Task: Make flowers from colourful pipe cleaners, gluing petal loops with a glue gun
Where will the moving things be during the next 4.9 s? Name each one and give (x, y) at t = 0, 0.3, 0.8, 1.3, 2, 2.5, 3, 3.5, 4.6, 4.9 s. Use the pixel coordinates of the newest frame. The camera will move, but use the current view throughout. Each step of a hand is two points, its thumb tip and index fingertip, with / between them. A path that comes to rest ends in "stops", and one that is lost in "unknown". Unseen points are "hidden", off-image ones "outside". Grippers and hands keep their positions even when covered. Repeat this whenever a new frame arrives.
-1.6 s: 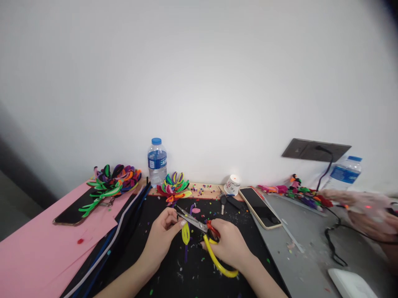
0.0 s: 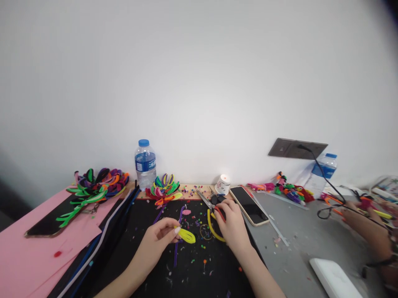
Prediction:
yellow pipe cleaner petal loop: (186, 236) (193, 234) (194, 238) (189, 242) (190, 239) (189, 237) (189, 234) (189, 238) (192, 236) (191, 240)
left hand: (181, 229)/(181, 228) (185, 235)/(182, 236) (192, 244)/(188, 257) (191, 240)/(190, 250) (189, 238)/(190, 249) (188, 236)/(189, 248) (187, 235)/(188, 246) (191, 242)/(189, 250) (191, 240)/(186, 255) (191, 241)/(185, 257)
right hand: (216, 213)/(214, 211) (195, 233)/(199, 245) (197, 225)/(202, 244) (193, 231)/(199, 246) (194, 237)/(194, 245) (193, 238)/(194, 244) (191, 234)/(195, 241) (189, 234)/(194, 243) (196, 227)/(200, 247) (195, 229)/(199, 251)

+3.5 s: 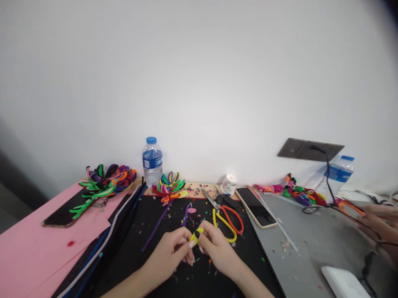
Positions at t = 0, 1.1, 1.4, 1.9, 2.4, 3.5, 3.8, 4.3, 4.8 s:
yellow pipe cleaner petal loop: (196, 237) (199, 236) (198, 239) (196, 240) (196, 239) (151, 210) stops
purple pipe cleaner: (155, 228) (155, 228) (155, 228) (155, 228) (155, 228) (165, 216) (173, 230) (182, 228) (177, 222)
left hand: (197, 241)/(195, 248) (196, 239)/(191, 253) (197, 240)/(191, 256) (196, 243)/(188, 257) (194, 240)/(186, 253) (162, 221)/(161, 226) (177, 224)/(168, 235) (186, 227)/(182, 231) (178, 216)/(180, 220)
right hand: (195, 232)/(200, 242) (202, 226)/(206, 246) (201, 228)/(205, 250) (201, 230)/(208, 244) (202, 228)/(208, 243) (227, 208)/(210, 201) (226, 207)/(209, 204) (208, 220)/(201, 220) (196, 240)/(197, 253)

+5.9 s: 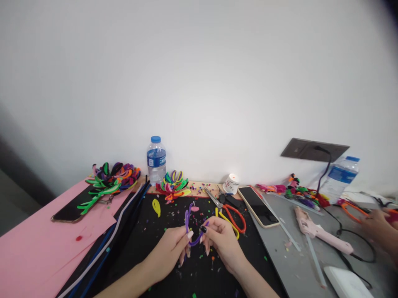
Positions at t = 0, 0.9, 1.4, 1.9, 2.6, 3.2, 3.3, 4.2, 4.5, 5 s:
purple pipe cleaner: (193, 243) (195, 254) (197, 237) (197, 231) (173, 215) (169, 209) (170, 209) (147, 206) (169, 218) (155, 209)
purple pipe cleaner: (188, 218) (188, 218) (188, 218) (188, 218) (188, 218) (191, 229) (188, 229) (180, 209) (195, 231) (203, 209)
left hand: (194, 232)/(193, 249) (196, 252)/(197, 270) (195, 246)/(192, 248) (190, 233)/(187, 246) (179, 210)/(181, 218) (176, 208)/(179, 208) (177, 208)/(179, 210) (165, 198)/(163, 208) (182, 213)/(182, 223) (169, 202)/(171, 210)
right hand: (202, 227)/(203, 230) (198, 230)/(203, 236) (207, 219)/(211, 231) (206, 221)/(210, 237) (195, 242)/(194, 242) (194, 248)/(193, 246) (196, 244)/(194, 243) (210, 223)/(207, 225) (199, 235)/(197, 232) (210, 220)/(207, 240)

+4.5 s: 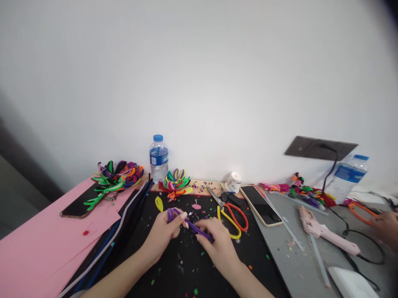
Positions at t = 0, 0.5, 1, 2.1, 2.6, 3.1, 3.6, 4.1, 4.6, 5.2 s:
purple pipe cleaner: (171, 215) (157, 206) (166, 213) hidden hidden hidden hidden hidden hidden hidden
purple pipe cleaner: (195, 228) (204, 207) (191, 220) (186, 225) (191, 228) (194, 242) (193, 239) (194, 251) (197, 231) (196, 228)
left hand: (184, 210)/(184, 221) (171, 199)/(173, 207) (181, 208)/(182, 217) (188, 219)/(198, 227) (188, 219)/(187, 237) (196, 242)/(190, 265) (196, 250)/(196, 268) (197, 258)/(194, 272) (197, 242)/(196, 246) (192, 231)/(187, 243)
right hand: (201, 233)/(199, 230) (212, 218)/(209, 237) (202, 228)/(198, 236) (199, 232)/(196, 247) (199, 230)/(200, 231) (198, 234)/(199, 241) (193, 247)/(195, 251) (194, 237)/(195, 243) (208, 219)/(209, 226) (208, 219)/(209, 226)

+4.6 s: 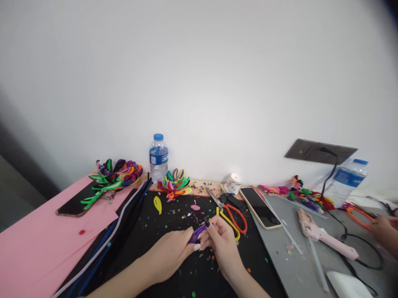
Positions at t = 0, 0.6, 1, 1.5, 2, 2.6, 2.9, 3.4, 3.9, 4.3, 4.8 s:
left hand: (196, 243)/(194, 247) (190, 232)/(186, 244) (190, 232)/(183, 245) (191, 233)/(183, 248) (191, 232)/(181, 247) (192, 234)/(180, 248) (192, 233)/(180, 248) (192, 233)/(179, 248) (190, 231)/(180, 246) (191, 232)/(190, 246) (189, 231)/(186, 246)

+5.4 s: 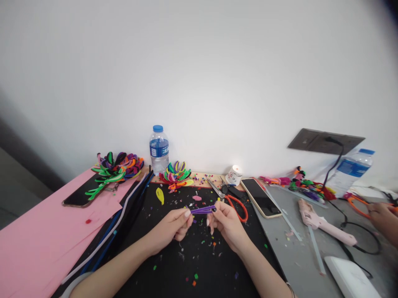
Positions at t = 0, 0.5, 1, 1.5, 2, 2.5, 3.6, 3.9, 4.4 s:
purple pipe cleaner: (203, 210) (201, 211) (204, 210) (204, 211) (202, 214) (200, 222) (205, 235) (204, 245) (203, 230)
left hand: (191, 211)/(187, 227) (190, 205)/(187, 220) (193, 210)/(189, 225) (194, 211)/(189, 227) (194, 210)/(188, 226) (195, 212)/(187, 228) (200, 231)/(193, 238) (202, 242)/(194, 250) (201, 228)/(198, 236)
right hand: (213, 207)/(216, 217) (213, 212)/(211, 223) (214, 206)/(211, 215) (203, 215)/(202, 216) (205, 220)/(202, 222) (203, 224)/(199, 228) (198, 234)/(202, 239) (196, 249)/(201, 248) (198, 222)/(200, 237)

